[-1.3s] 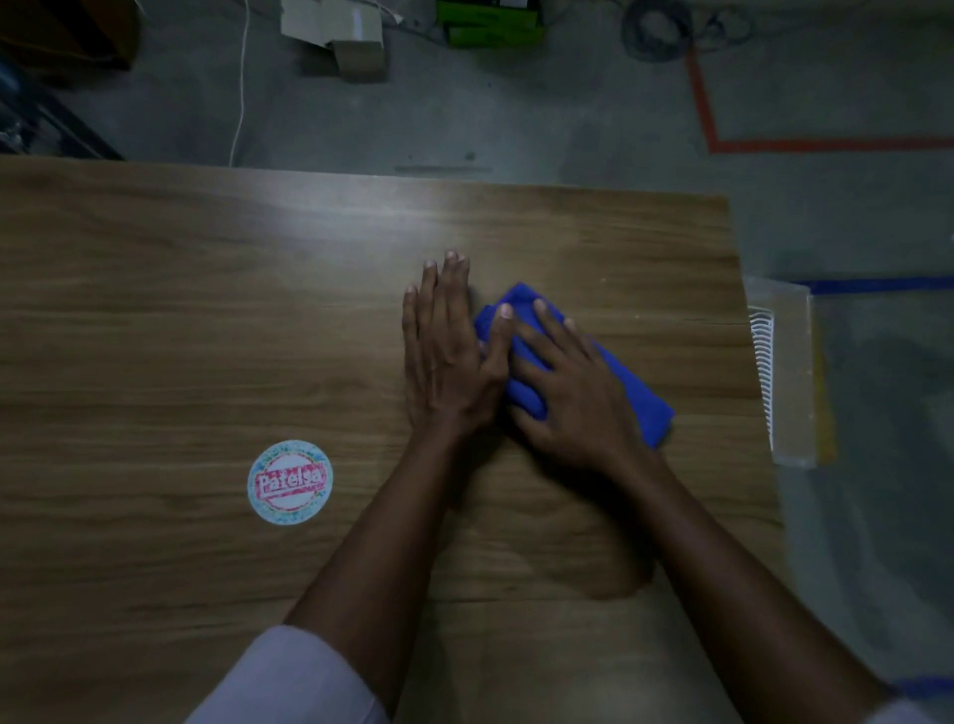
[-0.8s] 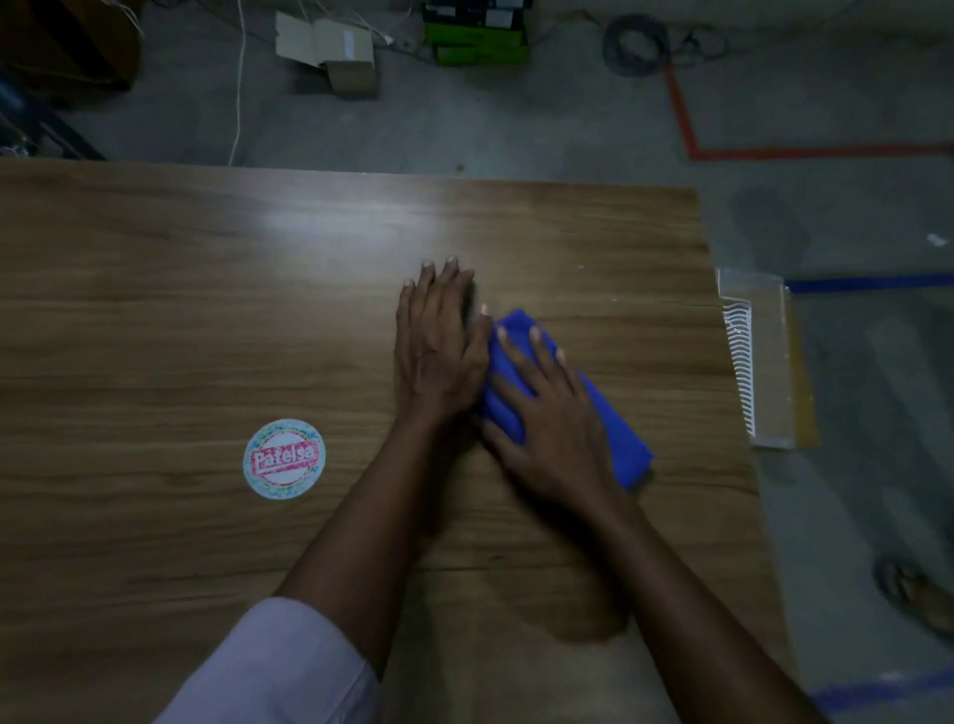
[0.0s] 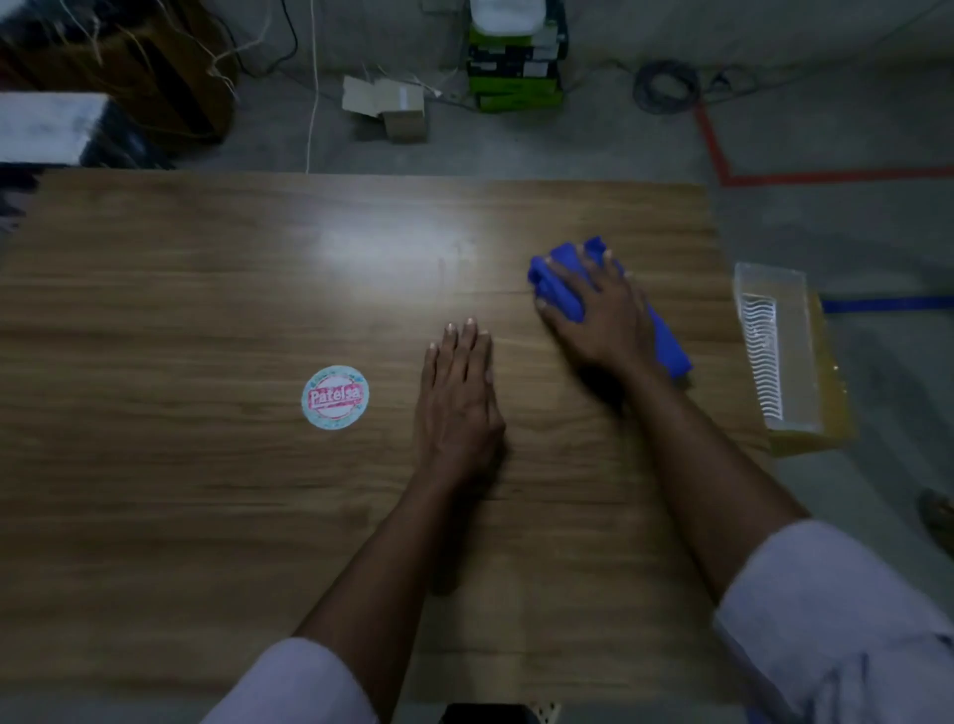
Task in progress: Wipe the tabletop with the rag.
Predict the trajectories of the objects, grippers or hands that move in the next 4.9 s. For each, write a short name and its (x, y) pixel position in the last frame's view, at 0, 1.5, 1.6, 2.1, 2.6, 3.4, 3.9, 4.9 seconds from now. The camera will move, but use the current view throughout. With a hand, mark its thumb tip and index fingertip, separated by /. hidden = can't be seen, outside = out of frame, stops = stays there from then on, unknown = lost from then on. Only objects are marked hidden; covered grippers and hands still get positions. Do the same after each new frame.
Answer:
blue rag: (605, 311) (656, 492) (688, 453) (661, 334) (583, 309) (645, 371) (668, 488) (566, 627)
left hand: (484, 379)/(482, 336) (486, 454)/(471, 418) (504, 442)/(491, 407) (505, 332)/(497, 311) (498, 317)/(483, 290) (517, 450)/(513, 423) (511, 571)/(513, 513) (499, 647)/(496, 564)
right hand: (541, 304)/(551, 262) (621, 471)/(621, 405) (647, 394)/(674, 362) (622, 287)/(644, 258) (566, 320)/(540, 288) (609, 398)/(565, 348) (629, 505)/(595, 442) (505, 622)/(513, 545)

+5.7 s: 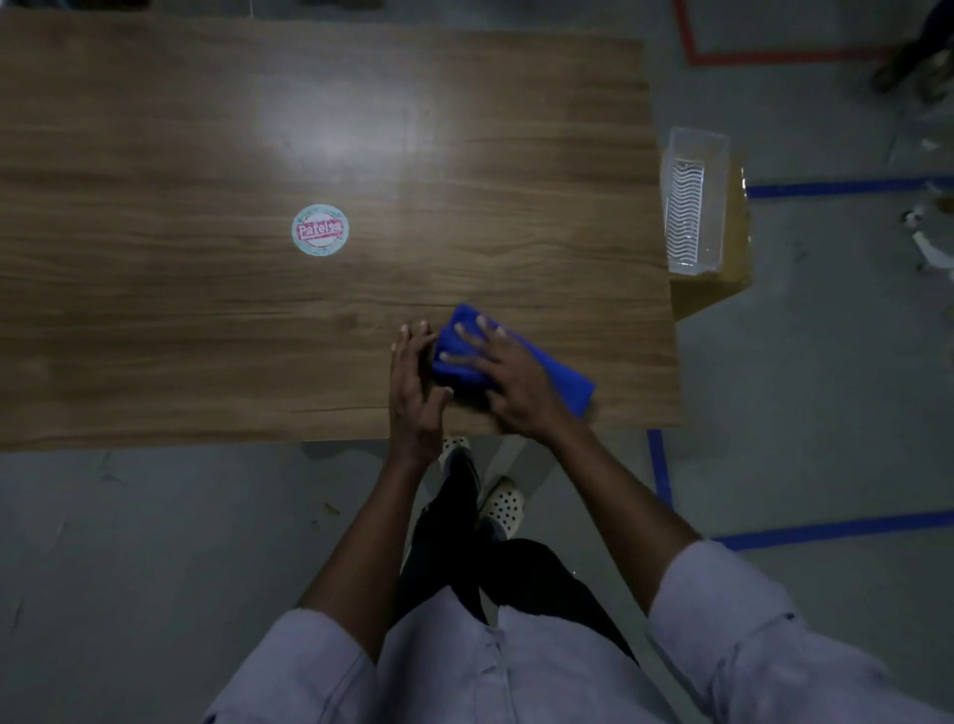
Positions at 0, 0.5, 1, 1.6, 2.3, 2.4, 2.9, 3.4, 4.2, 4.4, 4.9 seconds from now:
blue rag: (511, 367) (551, 375) (498, 353) (489, 304) (486, 332) (509, 325) (491, 329) (470, 324) (507, 195) (448, 229) (456, 206)
left hand: (450, 385)/(440, 339) (405, 349)/(400, 319) (381, 331)/(375, 295) (392, 313)/(370, 276) (408, 296)/(387, 258) (410, 296)/(388, 257) (408, 295)/(385, 259) (407, 292)/(384, 259) (415, 164)/(405, 146) (413, 127)/(409, 119) (413, 134)/(401, 108)
right hand: (495, 394)/(453, 351) (495, 358)/(526, 313) (455, 350)/(460, 309) (442, 287)/(460, 249) (433, 340)/(431, 296) (461, 324)/(462, 284) (432, 340)/(435, 291) (419, 338)/(417, 287) (456, 171)/(483, 136) (395, 238)/(404, 191) (405, 212)/(413, 167)

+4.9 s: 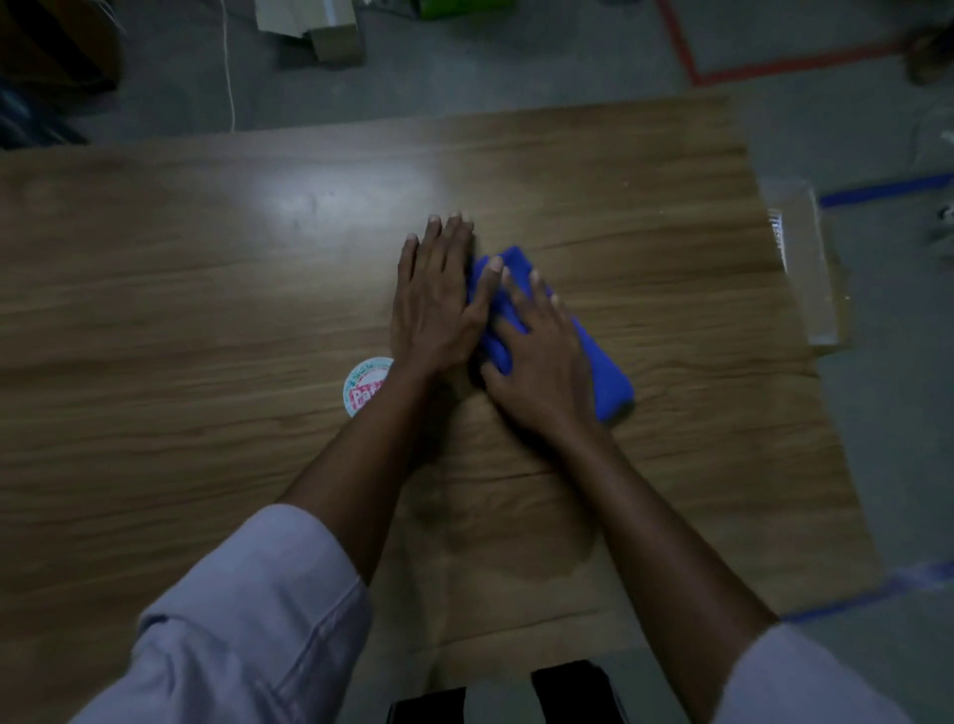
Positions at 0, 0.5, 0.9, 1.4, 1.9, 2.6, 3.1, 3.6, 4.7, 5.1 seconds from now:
blue rag: (546, 337) (514, 278) (538, 209) (553, 163) (579, 164) (560, 267) (540, 277) (553, 256) (593, 379) (608, 587)
left hand: (489, 262)/(460, 223) (476, 254)/(435, 209) (470, 242)/(431, 208) (463, 169)/(423, 146) (465, 170)/(421, 146) (448, 184)/(435, 176) (457, 271)/(433, 241) (456, 320)/(434, 290) (483, 463)/(468, 422) (502, 557)/(483, 505)
right hand: (482, 354)/(483, 294) (456, 283)/(442, 234) (476, 199)/(490, 154) (498, 141)/(520, 101) (533, 159)/(530, 112) (553, 296)/(496, 283) (529, 323)/(470, 296) (530, 297)/(479, 266) (561, 399)/(523, 357) (590, 636)/(527, 602)

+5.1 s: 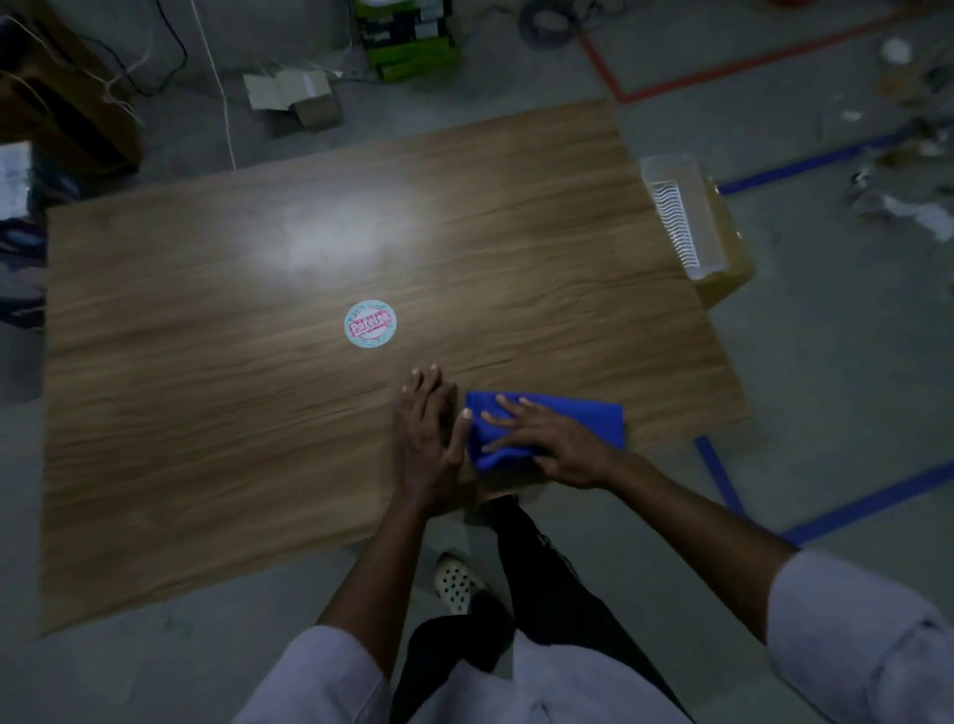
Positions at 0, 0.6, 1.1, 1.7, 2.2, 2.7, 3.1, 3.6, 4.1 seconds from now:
blue rag: (543, 427) (538, 488) (471, 495) (455, 466) (454, 416) (466, 393) (435, 354) (449, 277) (461, 227)
left hand: (463, 409)/(450, 386) (461, 430)/(451, 404) (455, 454)/(438, 422) (402, 466)/(371, 431) (411, 463)/(367, 425) (400, 415)/(362, 383) (388, 365)/(349, 343) (377, 253)/(353, 237) (373, 251)/(352, 233)
right hand: (532, 461)/(488, 449) (528, 507)/(478, 486) (471, 517)/(445, 470) (413, 505)/(391, 462) (412, 446)/(395, 404) (425, 419)/(407, 379) (397, 387)/(373, 353) (407, 291)/(400, 259) (420, 232)/(416, 202)

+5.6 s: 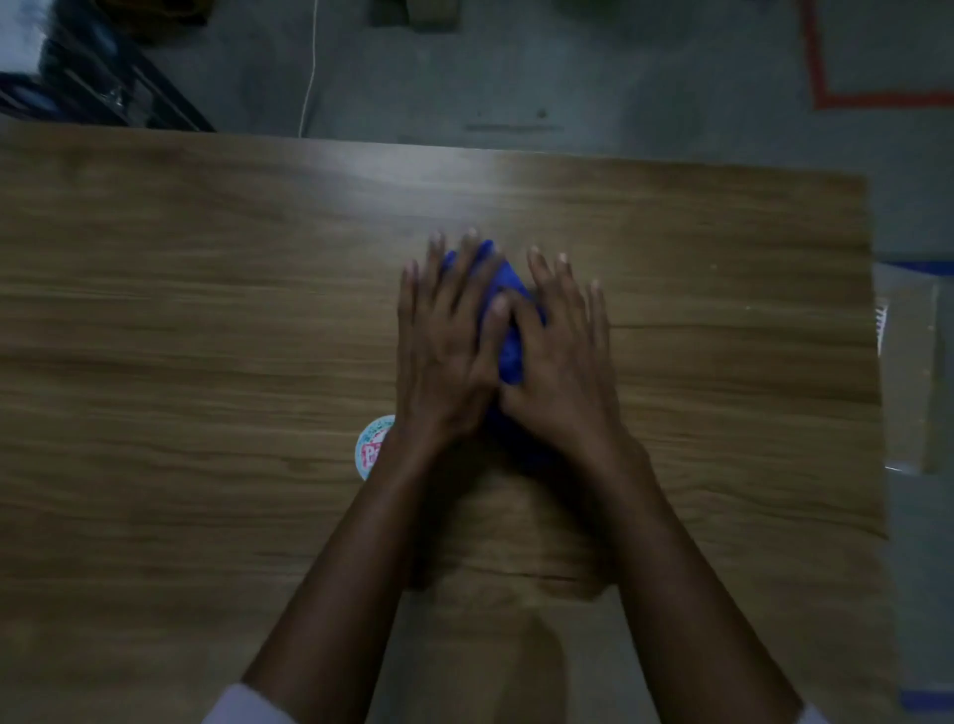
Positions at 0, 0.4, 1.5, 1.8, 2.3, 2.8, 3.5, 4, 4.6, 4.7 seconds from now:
blue rag: (514, 316) (522, 212) (498, 215) (492, 215) (464, 430) (469, 355) (462, 505) (444, 572) (456, 720) outside
left hand: (496, 302)/(492, 254) (520, 215)/(510, 167) unknown
right hand: (493, 362)/(513, 280) (542, 227)/(555, 197) unknown

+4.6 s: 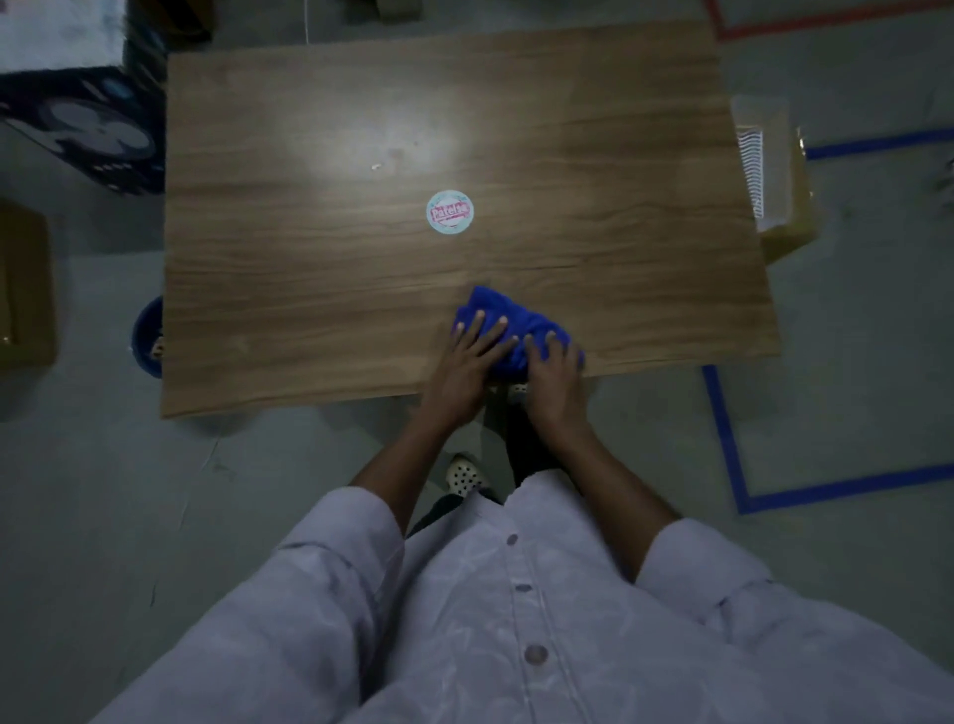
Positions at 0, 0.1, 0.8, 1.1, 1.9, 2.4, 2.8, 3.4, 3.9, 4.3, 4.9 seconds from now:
blue rag: (514, 334) (501, 366) (491, 257) (575, 259) (505, 95) (558, 89) (477, 52) (482, 123) (498, 187) (504, 231) (506, 360)
left hand: (486, 378)/(510, 346) (467, 404)/(497, 385) (451, 281)/(478, 264) (535, 269)/(566, 259) (490, 114)/(496, 93) (547, 93)/(558, 81) (460, 75)/(464, 50) (459, 167)/(462, 131) (477, 219)/(484, 179) (479, 259)/(488, 219) (464, 406)/(491, 375)
right hand: (533, 381)/(531, 340) (521, 422)/(517, 385) (473, 323)/(495, 275) (554, 310)/(583, 271) (482, 153)/(506, 111) (533, 155)/(567, 111) (494, 99)/(488, 59) (518, 169)/(494, 128) (528, 223)/(505, 182) (548, 258)/(523, 222) (540, 409)/(515, 372)

